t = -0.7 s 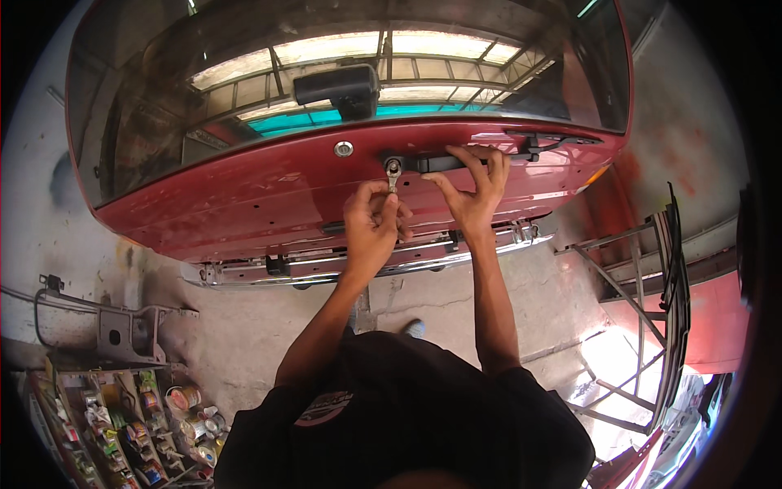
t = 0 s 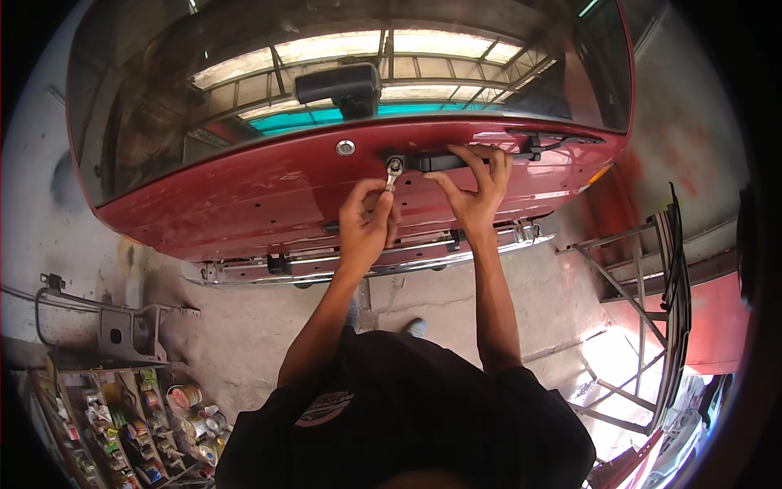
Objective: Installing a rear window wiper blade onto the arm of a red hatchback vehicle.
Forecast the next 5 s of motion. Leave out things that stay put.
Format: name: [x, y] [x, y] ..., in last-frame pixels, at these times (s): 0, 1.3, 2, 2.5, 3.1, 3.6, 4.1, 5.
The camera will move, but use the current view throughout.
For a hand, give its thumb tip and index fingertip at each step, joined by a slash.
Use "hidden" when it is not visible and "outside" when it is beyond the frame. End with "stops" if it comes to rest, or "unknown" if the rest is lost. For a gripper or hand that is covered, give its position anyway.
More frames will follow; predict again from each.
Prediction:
small silver combination wrench: [389, 189] [400, 192] [383, 224] [389, 201] [409, 193] [399, 188] [398, 189] [391, 190]
left hand: [389, 194]/[390, 192] [401, 190]/[410, 192] [379, 223]/[390, 219] [390, 204]/[396, 198] [405, 187]/[417, 189] [400, 187]/[412, 194] [400, 192]/[411, 198] [383, 172]/[389, 204]

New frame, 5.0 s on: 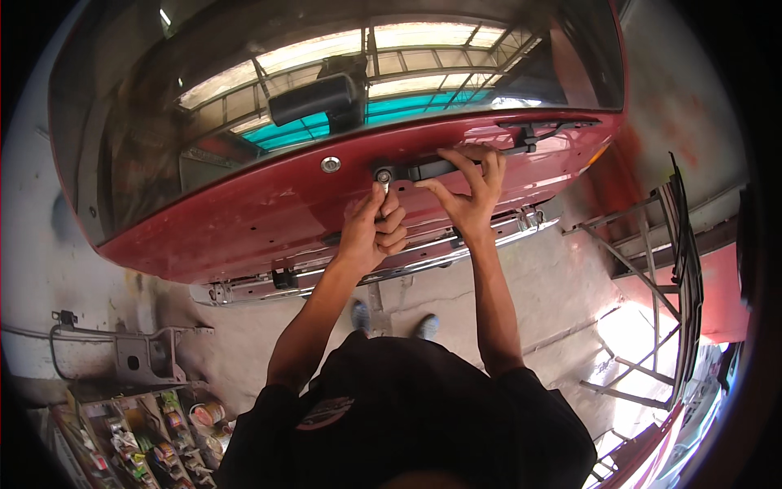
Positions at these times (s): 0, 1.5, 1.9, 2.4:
left hand: [373, 182]/[383, 213] [373, 190]/[374, 222] [380, 176]/[396, 207] [377, 177]/[402, 201]

